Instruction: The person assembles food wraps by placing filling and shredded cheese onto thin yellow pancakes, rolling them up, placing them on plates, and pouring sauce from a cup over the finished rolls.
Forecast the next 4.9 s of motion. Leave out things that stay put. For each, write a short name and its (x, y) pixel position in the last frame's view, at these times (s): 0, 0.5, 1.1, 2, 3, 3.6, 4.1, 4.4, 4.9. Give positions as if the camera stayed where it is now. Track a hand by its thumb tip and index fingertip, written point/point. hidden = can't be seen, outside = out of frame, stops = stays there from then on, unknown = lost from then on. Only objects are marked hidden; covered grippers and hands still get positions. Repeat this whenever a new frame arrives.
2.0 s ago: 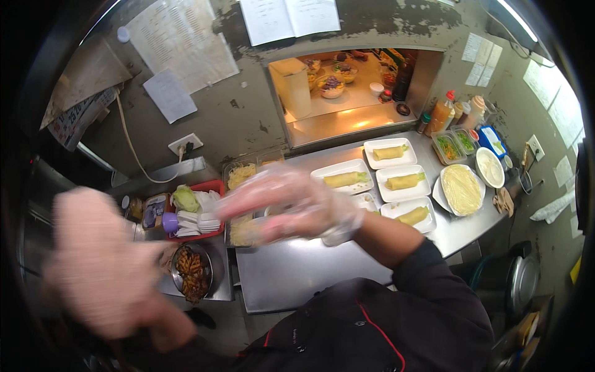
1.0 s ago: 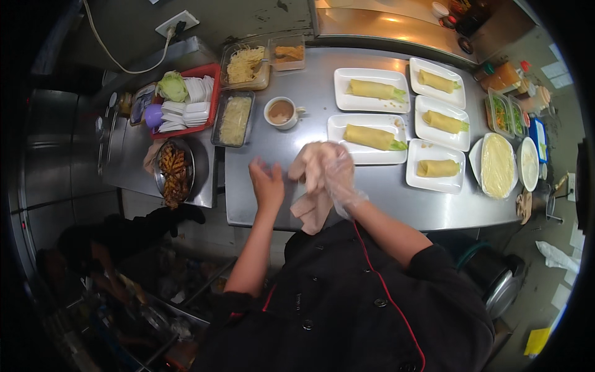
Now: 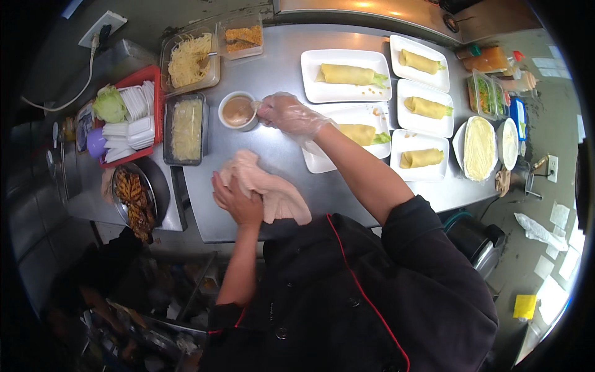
white sauce cup: (238, 111) (356, 63) (375, 63) (366, 59) (369, 57) (375, 51) (380, 116) (372, 134) (370, 134)
right hand: (261, 110)/(267, 118) (385, 76)/(380, 79) (401, 73)/(401, 75) (393, 67)/(395, 68) (394, 64)/(396, 71) (391, 68)/(383, 72) (402, 128)/(396, 131) (393, 141)/(397, 145) (392, 141)/(398, 144)

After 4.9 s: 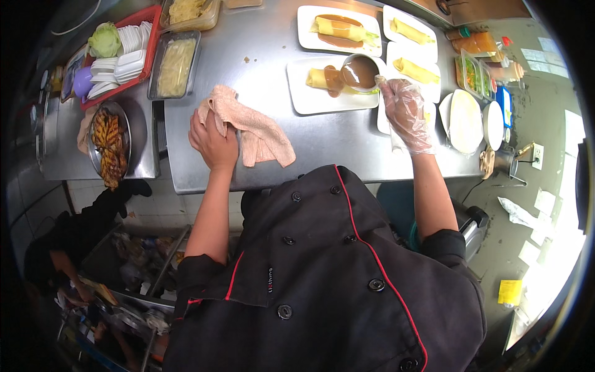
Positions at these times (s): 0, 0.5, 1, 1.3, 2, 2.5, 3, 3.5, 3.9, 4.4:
pink towel: (248, 124) (249, 122) (249, 125) (244, 129) (234, 136) (235, 137) (236, 137) (236, 135) (235, 134) (240, 128)
white sauce cup: (362, 73) (368, 68) (363, 76) (368, 71) (432, 34) (430, 34) (431, 29) (440, 28) (442, 28) (437, 33)
left hand: (231, 123)/(212, 108) (231, 122)/(214, 108) (229, 124)/(212, 109) (225, 125)/(209, 111) (219, 125)/(197, 112) (219, 126)/(195, 112) (219, 126)/(196, 112) (221, 126)/(198, 113) (220, 127)/(199, 114) (220, 126)/(192, 115)
right hand: (383, 85)/(388, 91) (388, 82)/(394, 87) (381, 97)/(374, 102) (395, 93)/(386, 97) (445, 44)/(445, 50) (441, 41)/(444, 47) (442, 37)/(445, 42) (452, 37)/(453, 42) (452, 37)/(453, 42) (445, 42)/(438, 47)

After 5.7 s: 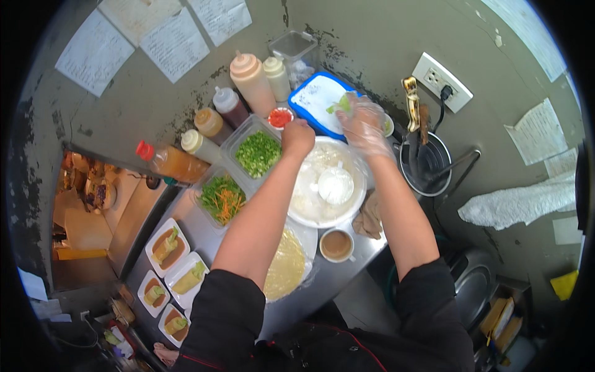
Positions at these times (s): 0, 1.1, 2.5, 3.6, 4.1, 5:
blue plastic tub: (324, 112) (329, 110) (389, 276) (391, 267) stops
blue lid with white label: (325, 104) (346, 67) (397, 341) (393, 336) (398, 335) (400, 332)
small lettuce piece: (340, 105) hidden (382, 120) stops
left hand: (305, 125)/(306, 123) (311, 119)/(312, 126) (352, 285)/(343, 294) (359, 274)/(363, 279) (361, 276)/(365, 282) (363, 276)/(363, 285)
right hand: (345, 115)/(351, 100) (379, 100)/(378, 92) (431, 291)/(420, 280) (434, 289)/(431, 276) (439, 288)/(437, 275) (438, 287)/(434, 276)

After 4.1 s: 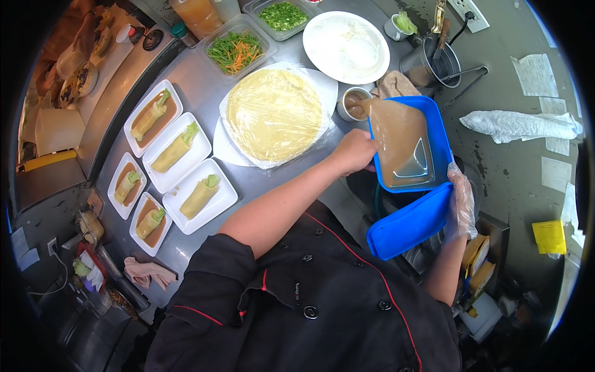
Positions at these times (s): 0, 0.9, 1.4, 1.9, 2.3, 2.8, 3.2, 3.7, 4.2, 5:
white sauce cup: (355, 104) (355, 104) (355, 104) (355, 104) (355, 104) (355, 104) (385, 111) hidden hidden hidden
blue plastic tub: (409, 144) (409, 146) (404, 96) outside outside stops
blue lid with white label: (409, 221) (409, 221) (475, 203) outside stops
left hand: (379, 144)/(379, 154) (380, 145)/(377, 157) (366, 100)/(359, 114) outside/(342, 6) (340, 4)/(342, 7) (333, 6)/(326, 14) outside unknown
right hand: (453, 170)/(446, 165) (451, 171)/(442, 166) (530, 170)/(513, 155) (376, 21)/(369, 3) (381, 17)/(381, 5) (356, 140)/(355, 140) (393, 135)/(385, 140) unknown

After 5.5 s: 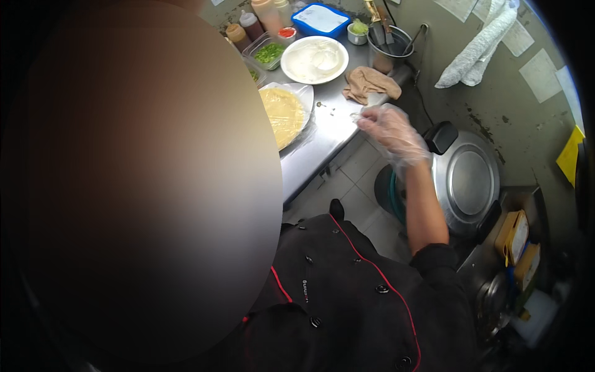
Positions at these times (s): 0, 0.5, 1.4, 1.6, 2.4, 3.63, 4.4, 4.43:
pink towel: hidden hidden (201, 249) (196, 249) (201, 251) (226, 229) (202, 223) (203, 221)
white rectangular plate with wrap: (180, 221) (180, 221) (180, 221) (180, 221) (177, 237) stops
right hand: (361, 128)/(364, 121) (320, 205)/(323, 199) (205, 240)/(212, 231) (189, 234)/(197, 231) (190, 217)/(184, 216) (215, 188)/(221, 183) (210, 234)/(206, 212) (212, 230)/(207, 209)

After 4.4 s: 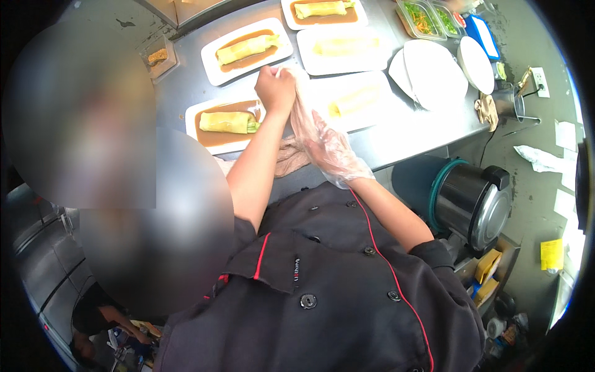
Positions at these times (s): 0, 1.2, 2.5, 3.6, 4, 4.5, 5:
pink towel: (299, 123) (309, 106) (506, 241) (498, 221) stops
clear plastic container with crumbs: hidden hidden hidden hidden (564, 228) (313, 189) (241, 171)
clear plastic lid: hidden hidden hidden hidden (567, 225) (311, 183) (304, 154)
left hand: (284, 70)/(279, 75) (284, 63)/(292, 65) unknown
right hand: (310, 143)/(316, 112) (292, 55)/(300, 54) (505, 225)/(509, 223) unknown

